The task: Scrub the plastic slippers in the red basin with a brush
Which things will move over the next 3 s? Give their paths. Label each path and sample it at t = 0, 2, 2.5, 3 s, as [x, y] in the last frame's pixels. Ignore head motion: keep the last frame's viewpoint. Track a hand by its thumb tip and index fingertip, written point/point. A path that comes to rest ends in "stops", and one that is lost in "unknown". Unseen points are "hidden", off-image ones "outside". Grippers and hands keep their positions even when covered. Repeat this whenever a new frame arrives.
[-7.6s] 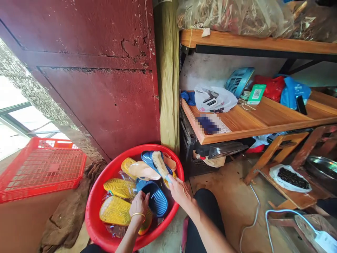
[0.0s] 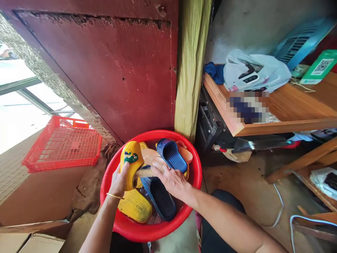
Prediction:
scrub brush with light blue handle: [146, 173] [164, 159] [155, 162] [151, 162]
yellow clog with green cartoon: [131, 163] [170, 163] [160, 173] [160, 173]
left hand: [130, 161]/[133, 161] [132, 187]/[129, 187] unknown
right hand: [168, 178]/[151, 171] [175, 169]/[171, 158] [170, 175]/[166, 160] [167, 170]/[163, 160]

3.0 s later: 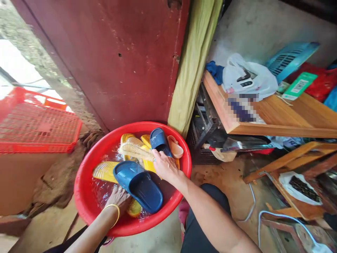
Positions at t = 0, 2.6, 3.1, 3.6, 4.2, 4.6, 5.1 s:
scrub brush with light blue handle: [140, 152] [165, 129] [107, 233] [151, 147] [160, 142] [146, 152] [136, 182]
yellow clog with green cartoon: [134, 207] [125, 176] [118, 189] [142, 171] [135, 176] [128, 169] [112, 166]
left hand: [125, 199]/[131, 196] [123, 160]/[132, 160] unknown
right hand: [157, 162]/[153, 152] [161, 148]/[171, 133] [136, 205]/[121, 183] [151, 158]/[153, 151] [152, 158]/[156, 150] [157, 170]/[154, 158] [151, 198]/[140, 185]

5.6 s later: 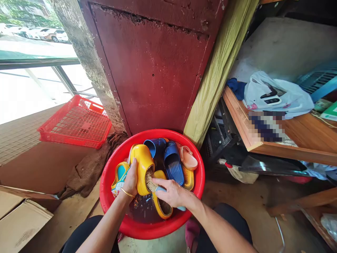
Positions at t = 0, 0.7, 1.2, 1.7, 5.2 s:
scrub brush with light blue handle: [154, 186] [157, 178] [159, 198] [156, 198] [179, 151]
yellow clog with green cartoon: [143, 168] [145, 168] [140, 164] [136, 164] [178, 142]
left hand: [138, 157]/[148, 159] [147, 161]/[150, 160] [145, 164]/[141, 162] [139, 163]/[139, 166] unknown
right hand: [158, 193]/[150, 180] [157, 184]/[152, 173] [171, 212]/[157, 199] [173, 215]/[160, 203] [187, 171]/[183, 157]

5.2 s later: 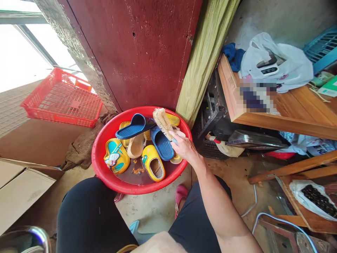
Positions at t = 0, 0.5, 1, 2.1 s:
scrub brush with light blue handle: [165, 125] [163, 126] [159, 137] [166, 131]
yellow and teal slipper with white cartoon: [117, 155] [117, 155] [120, 159] [141, 145]
right hand: [173, 143]/[169, 131] [171, 145]/[168, 133] [170, 152]/[164, 141] [173, 147]/[169, 137]

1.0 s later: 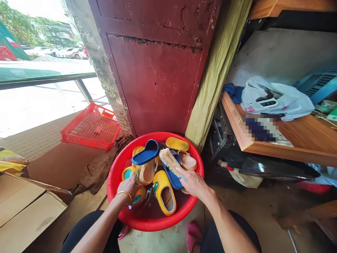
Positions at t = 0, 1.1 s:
scrub brush with light blue handle: [171, 162] [177, 157]
yellow and teal slipper with white cartoon: [133, 186] [156, 172]
left hand: [140, 184]/[135, 173] [154, 170]/[152, 165]

